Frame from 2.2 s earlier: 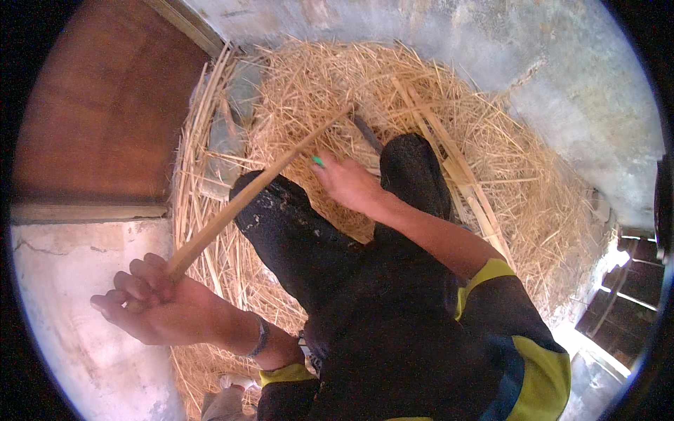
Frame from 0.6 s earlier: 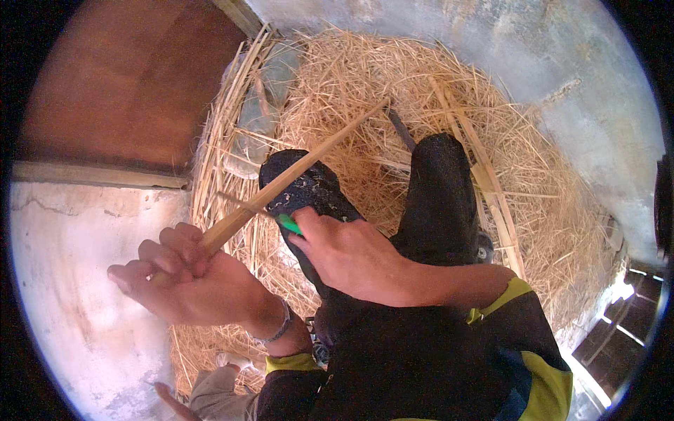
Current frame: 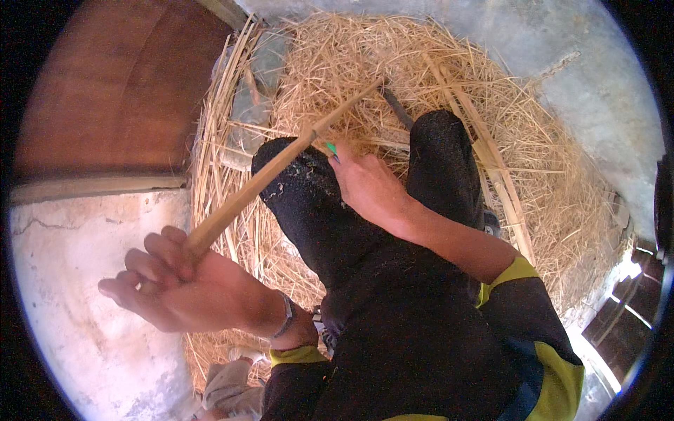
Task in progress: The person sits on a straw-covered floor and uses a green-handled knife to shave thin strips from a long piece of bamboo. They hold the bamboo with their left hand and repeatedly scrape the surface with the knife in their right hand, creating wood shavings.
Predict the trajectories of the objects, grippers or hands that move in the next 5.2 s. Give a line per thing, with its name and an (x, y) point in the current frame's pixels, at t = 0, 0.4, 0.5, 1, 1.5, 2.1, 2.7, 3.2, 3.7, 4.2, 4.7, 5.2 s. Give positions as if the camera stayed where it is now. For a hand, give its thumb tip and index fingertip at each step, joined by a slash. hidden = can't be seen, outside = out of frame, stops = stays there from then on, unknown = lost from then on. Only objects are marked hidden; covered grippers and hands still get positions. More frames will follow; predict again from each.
green-handled knife: (330, 146) (297, 174) (283, 191) (317, 162) (345, 147) (334, 148) (342, 134) (314, 158) (336, 160) (334, 157) (352, 132) (339, 144)
left hand: (102, 292)/(143, 291) (99, 294)/(143, 293) (100, 299)/(145, 297) (100, 294)/(146, 293) (106, 291)/(147, 297) (117, 294)/(157, 299) (124, 293)/(156, 297) (137, 321)/(171, 318) (145, 331)/(174, 317) (138, 329)/(167, 316) (120, 307)/(156, 301) (120, 309)/(157, 305)
right hand: (329, 173)/(340, 164) (307, 198)/(319, 184) (301, 213)/(312, 198) (327, 186)/(338, 176) (342, 165)/(351, 153) (343, 158)/(350, 148) (357, 146)/(359, 134) (323, 171)/(333, 165) (332, 180)/(344, 174) (340, 166)/(349, 157) (349, 144)/(359, 139) (347, 152)/(353, 144)

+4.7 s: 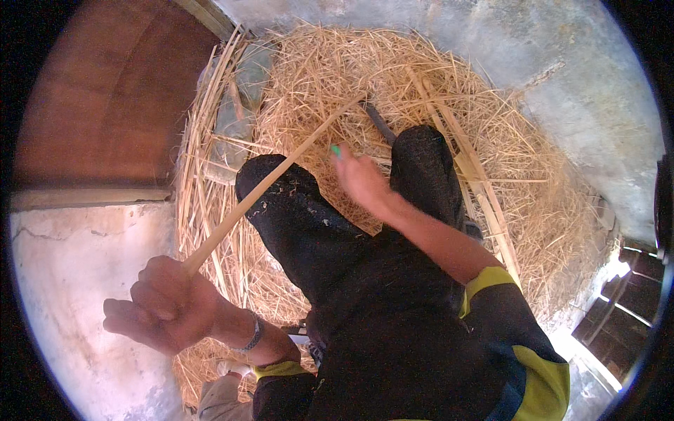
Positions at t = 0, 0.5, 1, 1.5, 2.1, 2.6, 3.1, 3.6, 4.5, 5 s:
long bamboo strip: (269, 181) (262, 188) (271, 181) (273, 176) (258, 189) (260, 185) (264, 186) (253, 183) stops
green-handled knife: (335, 149) (322, 162) (331, 147) (369, 137) (336, 141) (315, 166) (326, 164) (294, 168) (297, 167) (312, 169)
left hand: (113, 328)/(148, 323) (113, 330)/(149, 326) (115, 323)/(150, 322) (109, 311)/(144, 313) (114, 326)/(145, 325) (112, 314)/(144, 317) (114, 311)/(146, 316) (105, 297)/(136, 302) (106, 304)/(138, 308) (107, 306)/(141, 311)
right hand: (331, 162)/(342, 157) (329, 169)/(336, 161) (330, 161)/(338, 153) (365, 147)/(368, 138) (340, 157)/(345, 147) (312, 178)/(323, 172) (323, 184)/(330, 174) (296, 184)/(307, 173) (300, 174)/(307, 163) (319, 177)/(324, 167)

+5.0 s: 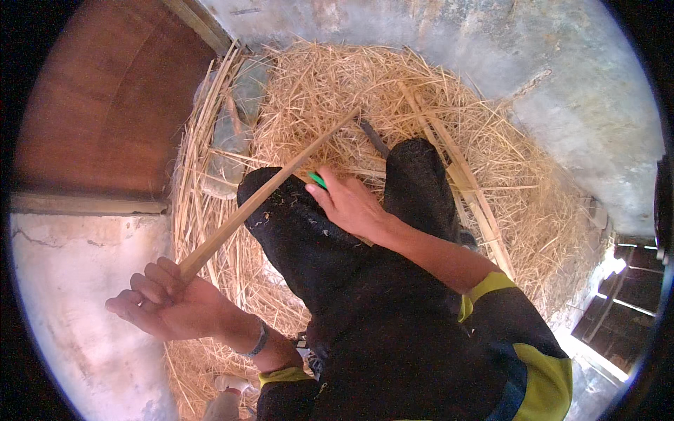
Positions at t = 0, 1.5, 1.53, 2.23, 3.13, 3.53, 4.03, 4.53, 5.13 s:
long bamboo strip: (264, 192) (268, 185) (265, 185) (268, 188) (254, 205) (257, 203) (259, 196) (259, 211) (268, 205)
green-handled knife: (315, 178) (350, 146) (341, 148) (320, 158) (289, 211) (293, 205) (307, 195) (307, 210) (331, 181)
left hand: (110, 304)/(146, 311) (107, 289)/(142, 297) (105, 286)/(141, 295) (109, 299)/(148, 307) (114, 318)/(158, 323) (113, 316)/(155, 320) (110, 313)/(152, 315) (125, 333)/(172, 334) (125, 331)/(170, 326)
right hand: (322, 186)/(327, 177) (345, 156)/(351, 147) (346, 154)/(352, 144) (319, 169)/(327, 164) (296, 228)/(307, 215) (302, 221)/(311, 207) (307, 206)/(319, 198) (309, 228)/(322, 217) (328, 193)/(338, 183)

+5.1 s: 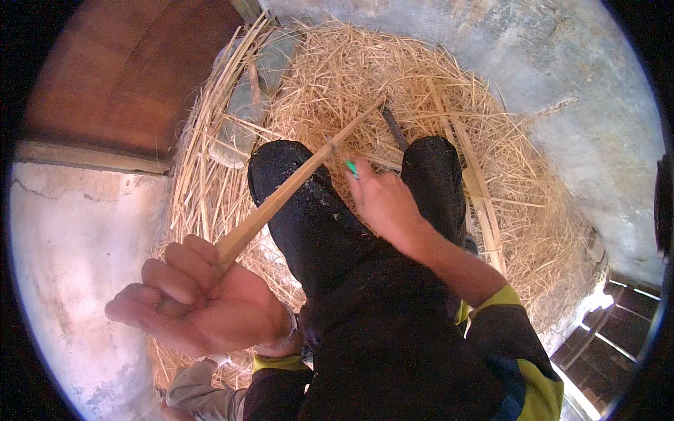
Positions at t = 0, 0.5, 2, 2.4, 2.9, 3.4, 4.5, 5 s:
long bamboo strip: (296, 181) (297, 187) (340, 173) (327, 172) (326, 162) (303, 170) (317, 152) (309, 156)
green-handled knife: (351, 166) (320, 207) (330, 191) (324, 200) (367, 157) (317, 181) (359, 148) (328, 157)
left hand: (114, 310)/(167, 307) (147, 379)/(193, 344) (178, 403)/(218, 354) (157, 392)/(202, 348) (114, 334)/(166, 312) (93, 294)/(146, 301) (86, 289)/(130, 277) (86, 283)/(136, 281)
right hand: (347, 178)/(357, 170) (330, 221)/(344, 215) (329, 207)/(342, 195) (325, 216)/(335, 198) (362, 166)/(370, 162) (322, 196)/(330, 184) (350, 161)/(359, 159) (342, 161)/(344, 160)

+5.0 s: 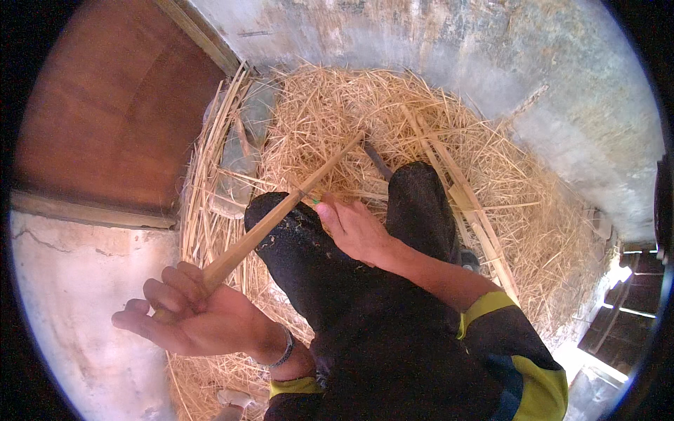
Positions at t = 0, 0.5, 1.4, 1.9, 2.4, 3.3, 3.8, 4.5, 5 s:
long bamboo strip: (282, 209) (292, 204) (274, 213) (284, 210) (301, 200) (305, 201) (308, 198) (295, 202) (303, 204)
green-handled knife: (314, 200) (342, 181) (329, 188) (345, 176) (484, 189) (509, 212) (462, 180) (476, 174) (491, 162)
flat bamboo slat: (460, 181) (460, 181) (460, 181) (460, 181) (476, 192) (502, 202) (531, 170) stops
pale bamboo slat: hidden hidden hidden hidden (473, 176) (473, 176) (473, 176) (471, 166) (492, 167)
left hand: (118, 315)/(159, 314) (115, 301)/(151, 301) (115, 302)/(154, 309) (119, 313)/(157, 315) (120, 302)/(149, 300) (129, 320)/(147, 314) (129, 318)/(163, 320) (125, 315)/(165, 324) (132, 317)/(172, 327)
right hand: (325, 203)/(330, 201) (345, 186)/(352, 194) (327, 197)/(338, 196) (341, 185)/(349, 182) (475, 200)/(484, 198) (506, 216)/(513, 212) (459, 185)/(466, 181) (468, 180)/(474, 188) (484, 167)/(492, 163)

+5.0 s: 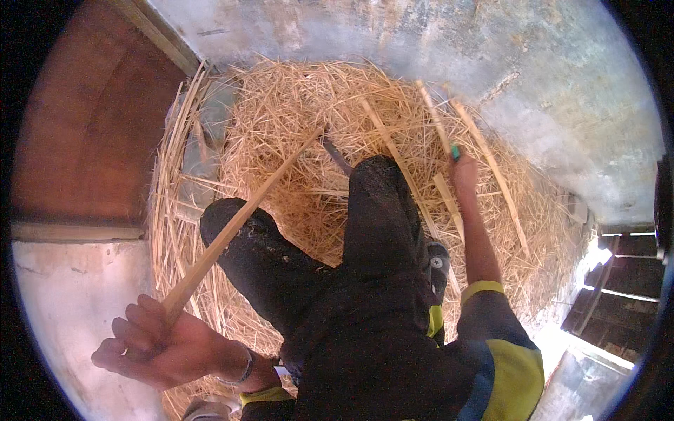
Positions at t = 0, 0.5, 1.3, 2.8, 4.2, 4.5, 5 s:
long bamboo strip: (238, 220) (227, 222) (226, 216) (237, 216) (161, 272) (178, 259) (167, 268)
green-handled knife: (455, 152) (418, 183) (522, 141) (507, 175) (287, 205) (270, 230) (279, 205)
pale bamboo slat: (453, 160) (453, 173) (453, 173) (499, 141) hidden hidden hidden
thin bamboo slat: (406, 174) (407, 170) (511, 132) (351, 140) stops
left hand: (97, 346)/(131, 352) (96, 349)/(128, 349) (91, 328)/(123, 336) (96, 335)/(126, 338) (96, 346)/(118, 336) (95, 351)/(128, 346) (90, 347)/(121, 341)
right hand: (448, 157)/(456, 153) (414, 189)/(423, 185) (506, 144)/(503, 154) (492, 175)/(491, 176) (284, 227)/(286, 209) (272, 246)/(279, 235) (279, 220)/(286, 210)

